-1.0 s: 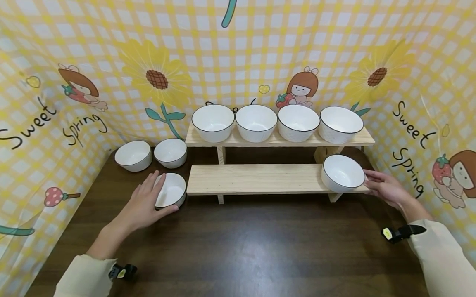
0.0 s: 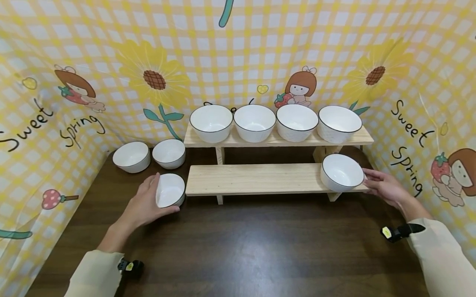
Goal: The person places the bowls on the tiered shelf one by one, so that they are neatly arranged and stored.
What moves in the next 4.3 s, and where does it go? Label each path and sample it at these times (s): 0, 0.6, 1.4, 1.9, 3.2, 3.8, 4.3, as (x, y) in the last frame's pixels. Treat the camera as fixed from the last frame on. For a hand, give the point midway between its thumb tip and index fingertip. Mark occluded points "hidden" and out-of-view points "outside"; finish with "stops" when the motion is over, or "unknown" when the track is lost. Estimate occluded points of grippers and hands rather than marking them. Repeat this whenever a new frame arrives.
white bowl with black rim: (168, 191) (168, 190) (162, 190) (159, 190) (193, 184) (213, 181) (231, 180)
left hand: (162, 189) (162, 187) (156, 187) (153, 185) (187, 180) (207, 177) (224, 176)

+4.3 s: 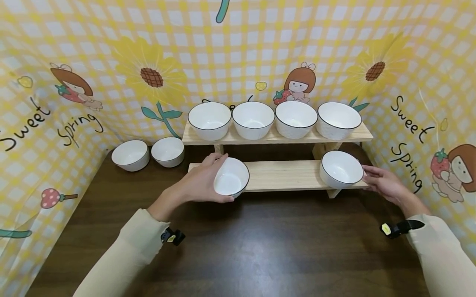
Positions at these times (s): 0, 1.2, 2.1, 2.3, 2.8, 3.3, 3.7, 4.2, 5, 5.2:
white bowl with black rim: (229, 178) (273, 173) (291, 170) (294, 169) (299, 167) stops
left hand: (223, 174) (266, 170) (283, 166) (286, 165) (291, 164) (294, 163) (294, 163) (296, 166) (288, 183) (284, 186)

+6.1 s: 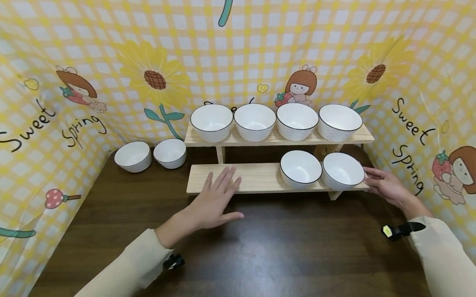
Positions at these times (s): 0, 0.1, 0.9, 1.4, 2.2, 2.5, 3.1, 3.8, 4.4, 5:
left hand: (235, 195) (226, 195) (183, 187) (155, 175) (129, 156) (129, 152) (129, 150) (127, 151) (128, 154) (125, 156)

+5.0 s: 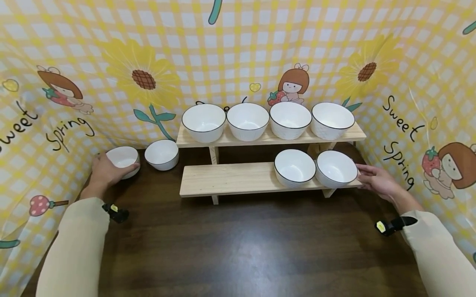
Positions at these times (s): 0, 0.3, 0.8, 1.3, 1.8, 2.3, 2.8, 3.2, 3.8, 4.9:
white bowl with black rim: (122, 163) (120, 162) (118, 163) (116, 164) (121, 168) (131, 175) (150, 178) (169, 179) (194, 178) (230, 173)
left hand: (115, 158) (114, 158) (113, 160) (111, 161) (116, 168) (125, 171) (145, 175) (164, 176) (187, 176) (223, 170)

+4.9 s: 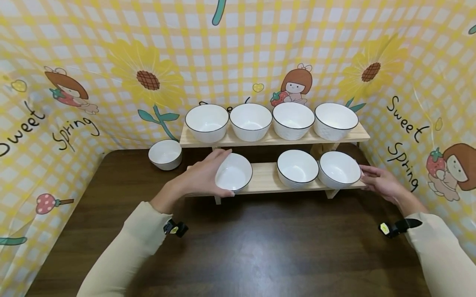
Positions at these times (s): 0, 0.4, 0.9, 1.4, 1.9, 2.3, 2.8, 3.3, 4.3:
white bowl with black rim: (233, 173) (242, 171) (251, 169) (255, 169) stops
left hand: (226, 170) (235, 168) (243, 167) (249, 167) (250, 167) (250, 167) (250, 168) (237, 184) (186, 188)

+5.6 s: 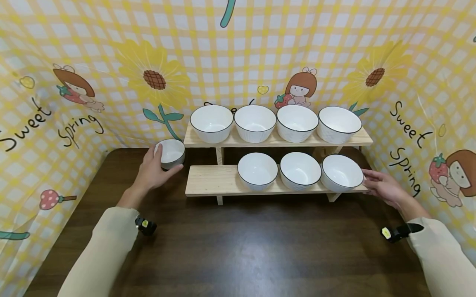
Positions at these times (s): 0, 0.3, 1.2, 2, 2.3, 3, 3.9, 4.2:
white bowl with black rim: (169, 154) (169, 154) (170, 153) (167, 155) (164, 155) (159, 159) (167, 172) (172, 174)
left hand: (164, 154) (163, 150) (167, 147) (163, 152) (159, 151) (156, 153) (162, 169) (168, 171)

